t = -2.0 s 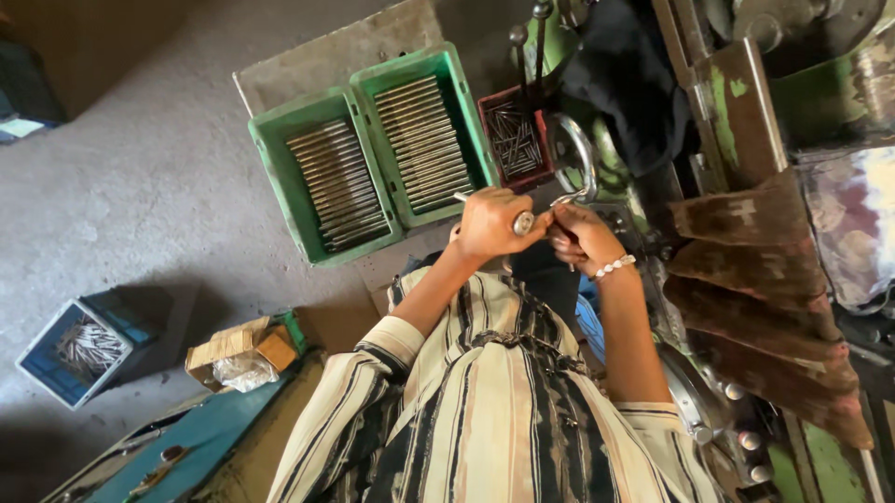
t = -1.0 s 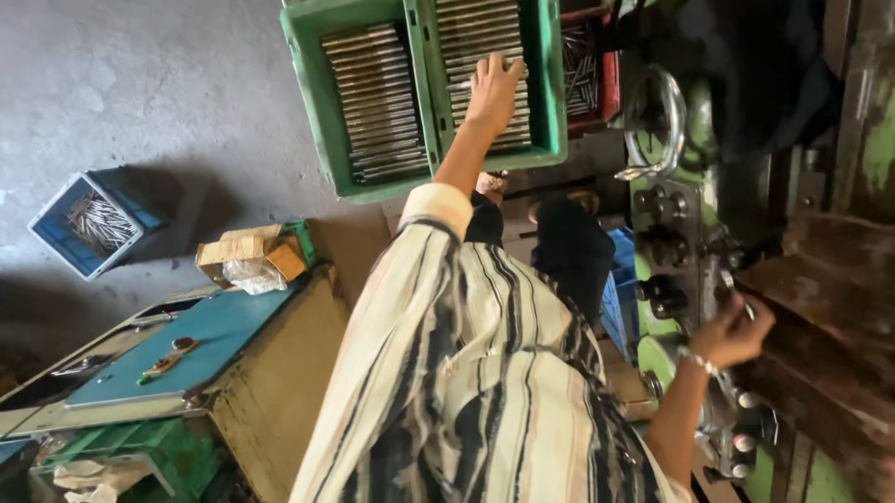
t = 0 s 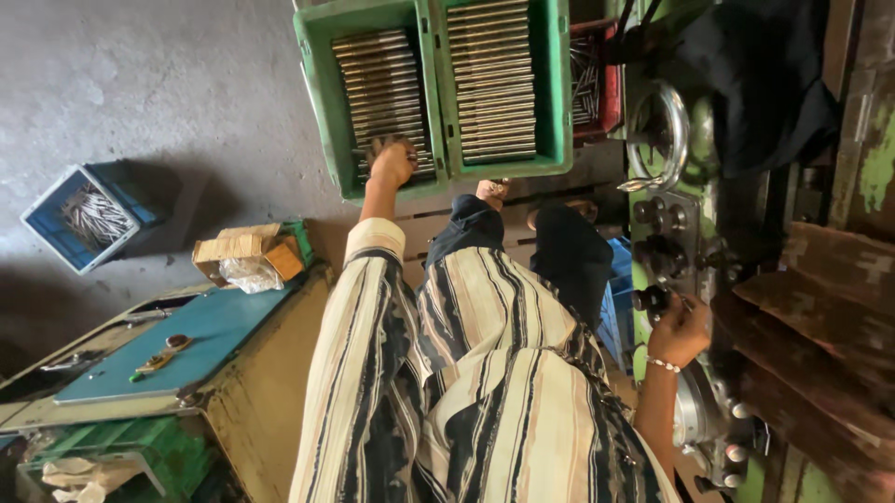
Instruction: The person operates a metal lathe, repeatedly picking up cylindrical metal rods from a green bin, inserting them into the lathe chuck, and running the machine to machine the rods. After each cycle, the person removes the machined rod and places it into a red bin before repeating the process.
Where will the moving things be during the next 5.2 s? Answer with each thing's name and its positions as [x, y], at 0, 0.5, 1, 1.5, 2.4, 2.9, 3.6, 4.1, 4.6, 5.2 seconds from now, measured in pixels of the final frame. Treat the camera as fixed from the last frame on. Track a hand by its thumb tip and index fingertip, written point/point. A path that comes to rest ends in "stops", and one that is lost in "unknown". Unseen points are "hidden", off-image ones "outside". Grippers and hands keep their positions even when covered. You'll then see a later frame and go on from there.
steel rod: [392, 149] [593, 184] [816, 311] [863, 393] outside outside outside outside outside outside
round steel clamp collar: [663, 288] [707, 247] [865, 312] outside outside outside outside outside outside outside
small steel T-wrench: [685, 303] [714, 276] [839, 343] [862, 414] outside outside outside outside outside outside
left hand: [416, 160]/[414, 144] [604, 162]/[608, 159] [878, 299]/[850, 303] outside/[875, 382] outside outside outside outside outside outside
right hand: [676, 294]/[682, 295] [709, 267]/[714, 266] [832, 340]/[854, 350] [855, 414]/[863, 419] outside outside outside outside outside outside

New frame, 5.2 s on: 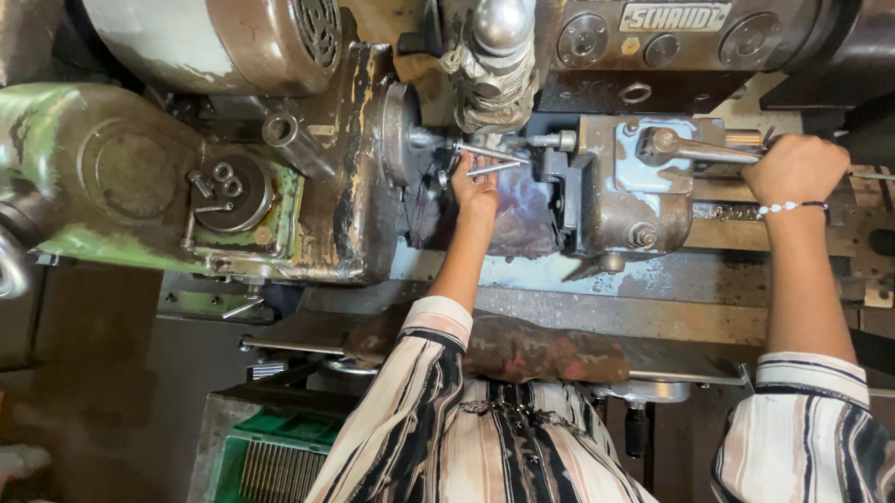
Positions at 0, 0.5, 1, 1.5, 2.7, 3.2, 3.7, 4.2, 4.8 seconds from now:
steel rod: [491, 154] [493, 155] [489, 143] [484, 142] [485, 134] [493, 148] [493, 148] hidden hidden
steel rod: [489, 169] [494, 170] [488, 160] [483, 156] [484, 149] [442, 212] [322, 418] [312, 461] [301, 498]
round steel clamp collar: [443, 179] [447, 179] [443, 172] [438, 173] [442, 168] [414, 170] [304, 368] [310, 400] [310, 445]
small steel T-wrench: [870, 175] [884, 180] [888, 176] [879, 178] [893, 172] hidden hidden hidden [435, 461]
flat metal gauge: [736, 372] [736, 372] [736, 372] [736, 372] [736, 372] [736, 372] [736, 372] [760, 360] [408, 439]
steel lever with black knob: [724, 154] [720, 154] [722, 151] [721, 154] [725, 150] [740, 163] [740, 163] hidden hidden
left hand: [461, 148]/[466, 147] [469, 145]/[464, 145] [461, 141]/[456, 139] [455, 141]/[455, 137] [451, 136]/[459, 130] [445, 180]/[434, 166] [304, 360]/[340, 350] [335, 376]/[367, 370] [356, 406]/[388, 386]
right hand: [756, 165]/[778, 169] [759, 164]/[780, 168] [761, 161]/[778, 166] [757, 164]/[775, 168] [756, 177]/[791, 169] [724, 394]/[725, 399] [624, 393]/[629, 397] [751, 358]/[766, 368] [425, 435]/[412, 439]

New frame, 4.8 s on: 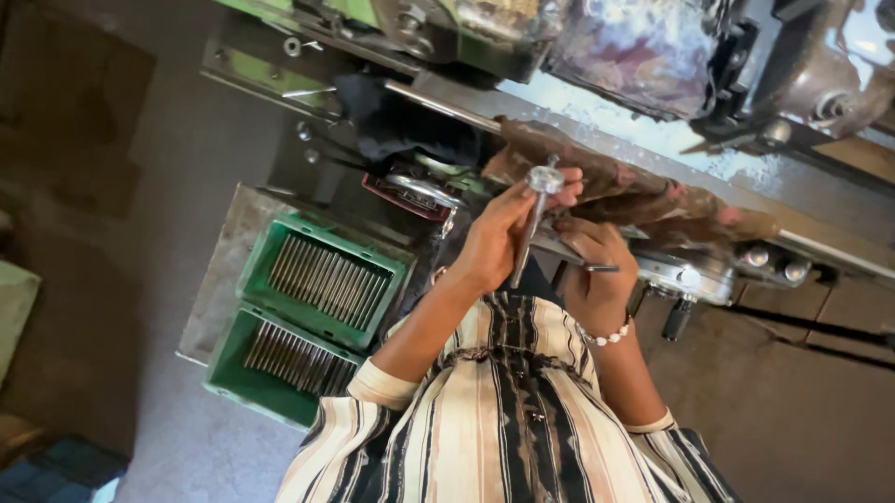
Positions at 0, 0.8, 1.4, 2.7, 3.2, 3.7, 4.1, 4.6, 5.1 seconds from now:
steel rod: [530, 232] [449, 251] [469, 234] [362, 243] [401, 254] [368, 267] [387, 260] [443, 278] [358, 294]
round steel clamp collar: [545, 179] [457, 198] [433, 176] [361, 239] [401, 251] [421, 278] [445, 258] [456, 232] [560, 294]
small steel T-wrench: [596, 268] [586, 270] [546, 233] hidden [442, 234] [441, 254] [460, 247] [483, 238] [581, 296]
flat metal gauge: [559, 246] [556, 244] [520, 232] hidden hidden hidden hidden hidden hidden
left hand: [528, 189]/[564, 178] [447, 210]/[470, 209] [450, 215]/[473, 194] [381, 223]/[375, 244] [424, 236]/[411, 253] [426, 265]/[404, 276] [436, 252]/[431, 255] [439, 265]/[443, 269] [379, 291]/[359, 278]
right hand: [583, 244]/[578, 241] [554, 236]/[541, 236] [503, 238]/[503, 240] [761, 232]/[773, 219] [454, 225]/[445, 237] [446, 243]/[448, 259] [459, 244]/[459, 266] [473, 238]/[480, 233] [574, 295]/[576, 289]

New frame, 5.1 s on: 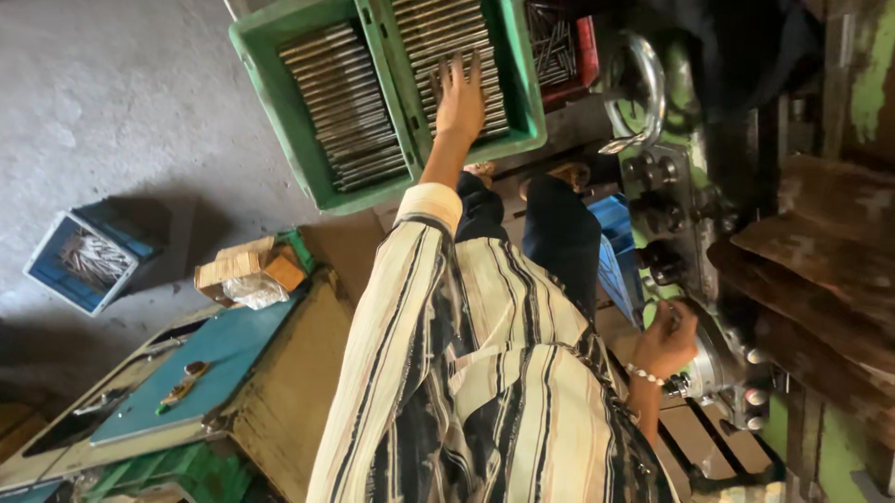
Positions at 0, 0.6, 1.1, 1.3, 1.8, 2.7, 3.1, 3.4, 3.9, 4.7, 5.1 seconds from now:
steel rod: hidden [322, 127] [653, 177] [837, 292] outside outside outside outside outside outside outside
round steel clamp collar: [650, 289] [630, 269] [743, 263] outside outside outside outside outside outside outside outside
small steel T-wrench: [667, 310] [651, 289] [713, 278] [790, 293] [849, 374] outside outside outside outside outside outside
left hand: [477, 89]/[474, 51] [350, 143]/[343, 118] [609, 165]/[612, 171] [773, 241]/[745, 251] [870, 358]/[882, 349] [800, 464]/[848, 467] outside outside outside outside outside
right hand: [662, 303]/[670, 302] [645, 286]/[651, 286] [702, 266]/[711, 267] [790, 291]/[800, 293] [850, 386]/[849, 379] [728, 368]/[721, 381] outside outside outside outside outside

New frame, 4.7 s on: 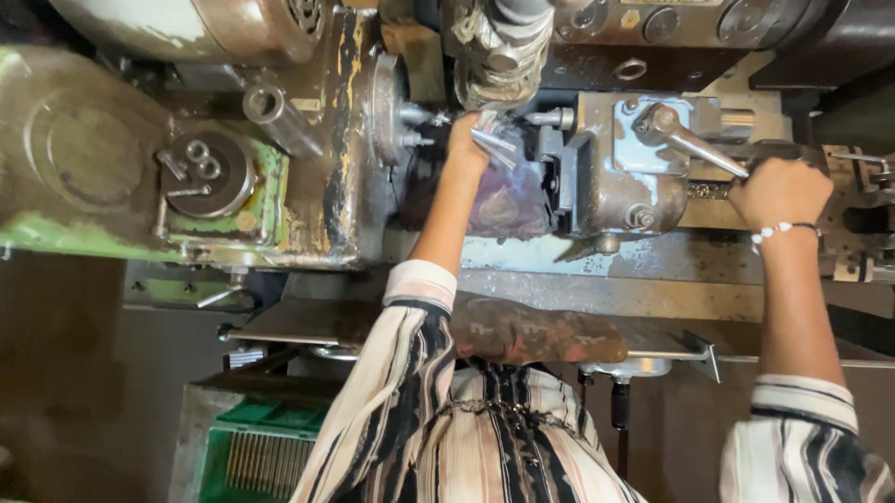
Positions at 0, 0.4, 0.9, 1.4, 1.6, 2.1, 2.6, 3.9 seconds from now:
steel rod: [492, 148] [471, 148] [474, 137] [474, 144] [461, 148] [367, 245] [289, 428] [304, 496]
steel rod: [494, 140] [466, 134] [482, 116] [478, 120] [484, 123] [484, 123] [484, 123] hidden
round steel clamp collar: [434, 139] [432, 142] [429, 140] [427, 150] [418, 142] [362, 235] [275, 439] outside
round steel clamp collar: [455, 155] [443, 123] [440, 115] [434, 119] [441, 121] [441, 121] [441, 121] hidden
small steel T-wrench: [856, 156] [860, 166] [865, 158] [878, 168] [768, 211] [537, 301] [353, 372] [307, 477]
left hand: [479, 99]/[484, 101] [449, 117]/[446, 119] [449, 117]/[452, 115] [437, 129]/[442, 122] [425, 125]/[442, 124] [391, 243]/[365, 231] [313, 394]/[313, 415] [308, 479]/[314, 466]
right hand: [747, 179]/[768, 186] [757, 161]/[774, 160] [752, 167]/[773, 165] [766, 175]/[810, 176] [874, 363]/[868, 352] [589, 345]/[594, 352] [374, 384]/[370, 391] [303, 484]/[309, 473]

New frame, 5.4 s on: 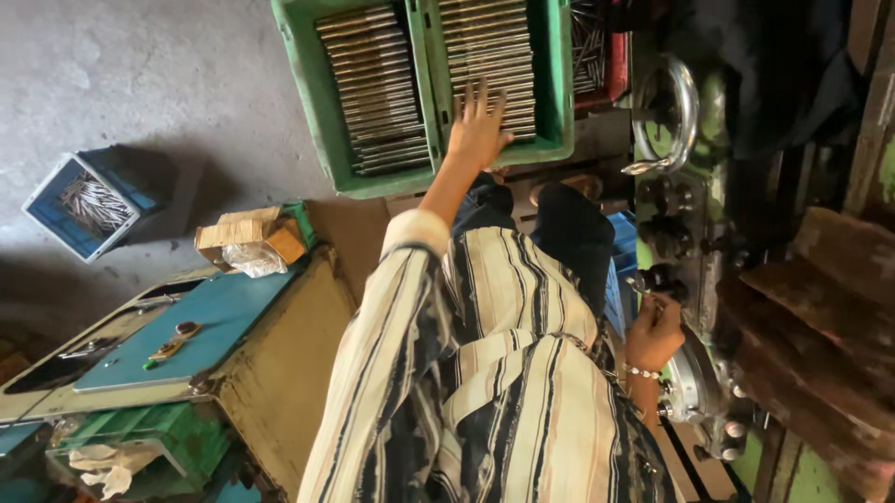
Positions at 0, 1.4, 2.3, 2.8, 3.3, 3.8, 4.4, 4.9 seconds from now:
steel rod: hidden [616, 168] [881, 351] [746, 398] [791, 361] [862, 408] outside outside
round steel clamp collar: [636, 282] [705, 213] [875, 332] [698, 385] outside outside outside outside
small steel T-wrench: [654, 299] [727, 248] [836, 355] outside outside outside outside outside
left hand: [511, 133]/[505, 86] [625, 158]/[626, 172] outside [721, 428]/[767, 418] outside/[854, 341] outside outside outside
right hand: [650, 296]/[652, 296] [723, 248]/[724, 247] [844, 377]/[828, 358] [661, 343]/[661, 369] outside outside outside outside

